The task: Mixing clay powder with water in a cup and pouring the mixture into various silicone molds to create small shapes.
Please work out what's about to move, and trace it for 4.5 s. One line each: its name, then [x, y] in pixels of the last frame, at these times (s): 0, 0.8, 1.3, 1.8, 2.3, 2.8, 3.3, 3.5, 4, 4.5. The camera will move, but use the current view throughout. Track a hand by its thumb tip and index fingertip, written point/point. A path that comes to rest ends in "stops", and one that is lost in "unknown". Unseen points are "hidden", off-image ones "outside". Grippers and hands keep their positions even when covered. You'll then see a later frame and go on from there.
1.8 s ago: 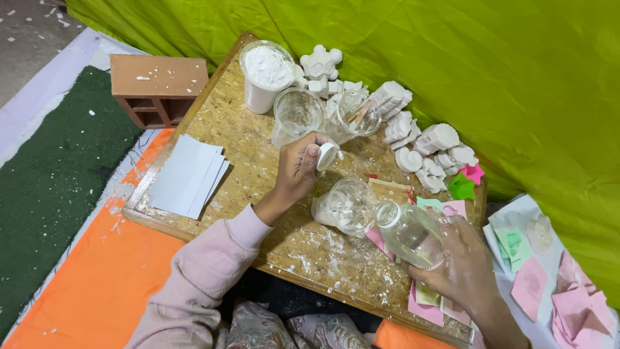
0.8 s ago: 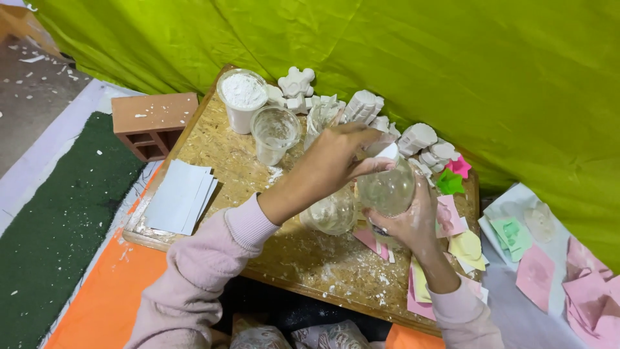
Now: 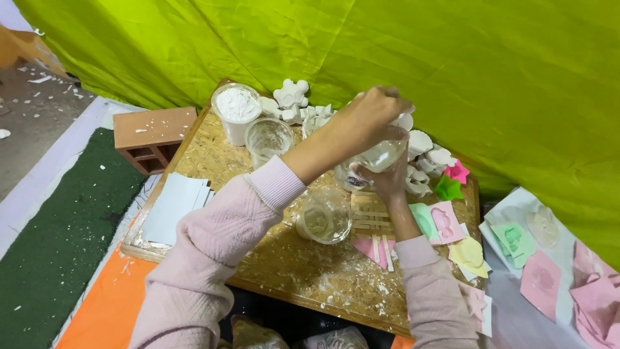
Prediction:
clear plastic cup with clay mixture: [323, 216] [323, 216] [323, 216] [323, 216] [323, 216] [324, 224] [326, 228] [324, 231] [324, 233] [325, 224]
clay-coated stirring stick: hidden hidden hidden hidden [347, 126] [337, 214] [331, 228] [328, 227] [329, 230] [334, 224]
left hand: [399, 139]/[407, 119] [386, 95]/[375, 97] [289, 86]/[295, 81] [264, 160]/[269, 159] [297, 247]/[297, 196] [311, 250]/[324, 210] [311, 249]/[319, 217] [312, 249]/[323, 213] [315, 246]/[323, 215] [315, 234]/[322, 202]
right hand: [352, 166]/[386, 131] [357, 173]/[386, 135] [348, 114]/[347, 112] [339, 114]/[340, 115] [369, 119]/[370, 121] [350, 222]/[355, 223] [353, 243]/[339, 234] [351, 226]/[345, 232] [353, 233]/[343, 230] [363, 237]/[352, 230]

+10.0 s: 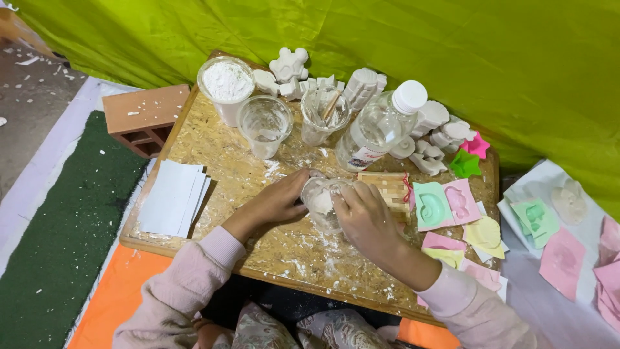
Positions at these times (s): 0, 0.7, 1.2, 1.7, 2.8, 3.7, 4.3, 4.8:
left hand: [308, 211]/[315, 185] [311, 212]/[316, 187] [310, 212]/[320, 186] [303, 203]/[313, 178] stops

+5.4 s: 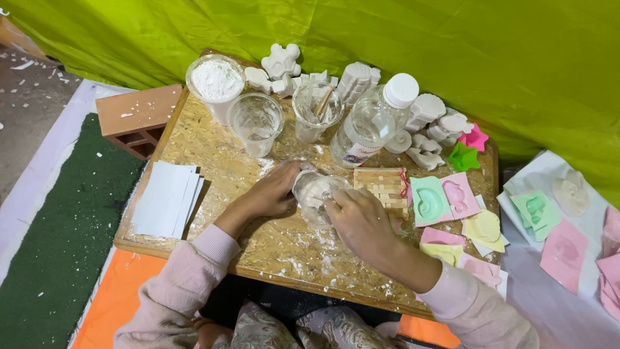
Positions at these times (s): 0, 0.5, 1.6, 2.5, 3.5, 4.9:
clay-coated stirring stick: [319, 199] [316, 196] [317, 193] [314, 194] [318, 181] [315, 183]
right hand: [332, 209]/[335, 215] [330, 204]/[330, 210] [333, 201]/[331, 205] [331, 203]/[325, 204] [334, 191]/[335, 199] [331, 198]/[331, 198]

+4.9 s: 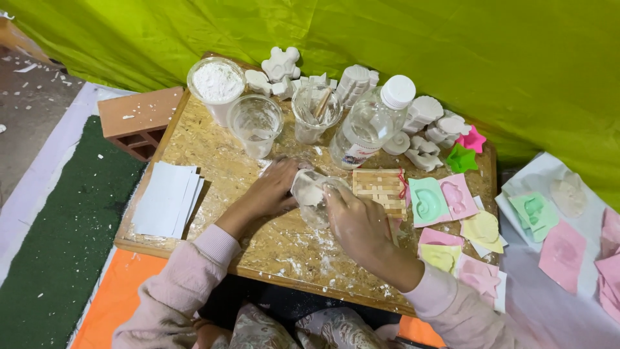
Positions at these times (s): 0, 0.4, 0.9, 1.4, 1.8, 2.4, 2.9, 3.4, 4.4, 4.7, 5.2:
clay-coated stirring stick: [313, 182] [324, 190] [315, 195] [320, 185] [314, 191] [316, 180] [308, 181] [311, 181] [307, 199] [315, 193] [314, 197]
left hand: [304, 207]/[299, 177] [301, 203]/[297, 177] [301, 205]/[302, 177] [300, 201]/[299, 175] [297, 201]/[299, 174] [298, 202]/[298, 173] [297, 202]/[299, 174] [298, 200]/[299, 174] [296, 201]/[301, 173] [294, 200]/[300, 173] [290, 202]/[300, 172]
right hand: [329, 198]/[329, 198] [339, 204]/[337, 208] [332, 206]/[334, 214] [332, 197]/[331, 200] [323, 201]/[329, 203] [328, 197]/[325, 193] [323, 198]/[321, 199] [325, 199]/[322, 201] [323, 211]/[323, 219] [334, 211]/[331, 214] [333, 212]/[334, 222]

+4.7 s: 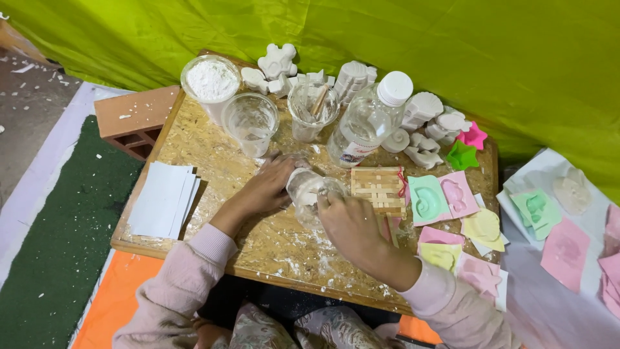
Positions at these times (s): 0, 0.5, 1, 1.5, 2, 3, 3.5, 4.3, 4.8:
clay-coated stirring stick: [313, 193] [312, 197] [316, 204] [313, 195] [307, 199] [301, 187] [302, 182] [304, 191] [313, 181]
right hand: [333, 211]/[330, 214] [331, 213]/[333, 222] [335, 213]/[337, 221] [329, 207]/[334, 218] [321, 207]/[319, 215] [314, 194]/[312, 199] [313, 189]/[313, 198] [313, 195]/[316, 205] [325, 194]/[327, 203]

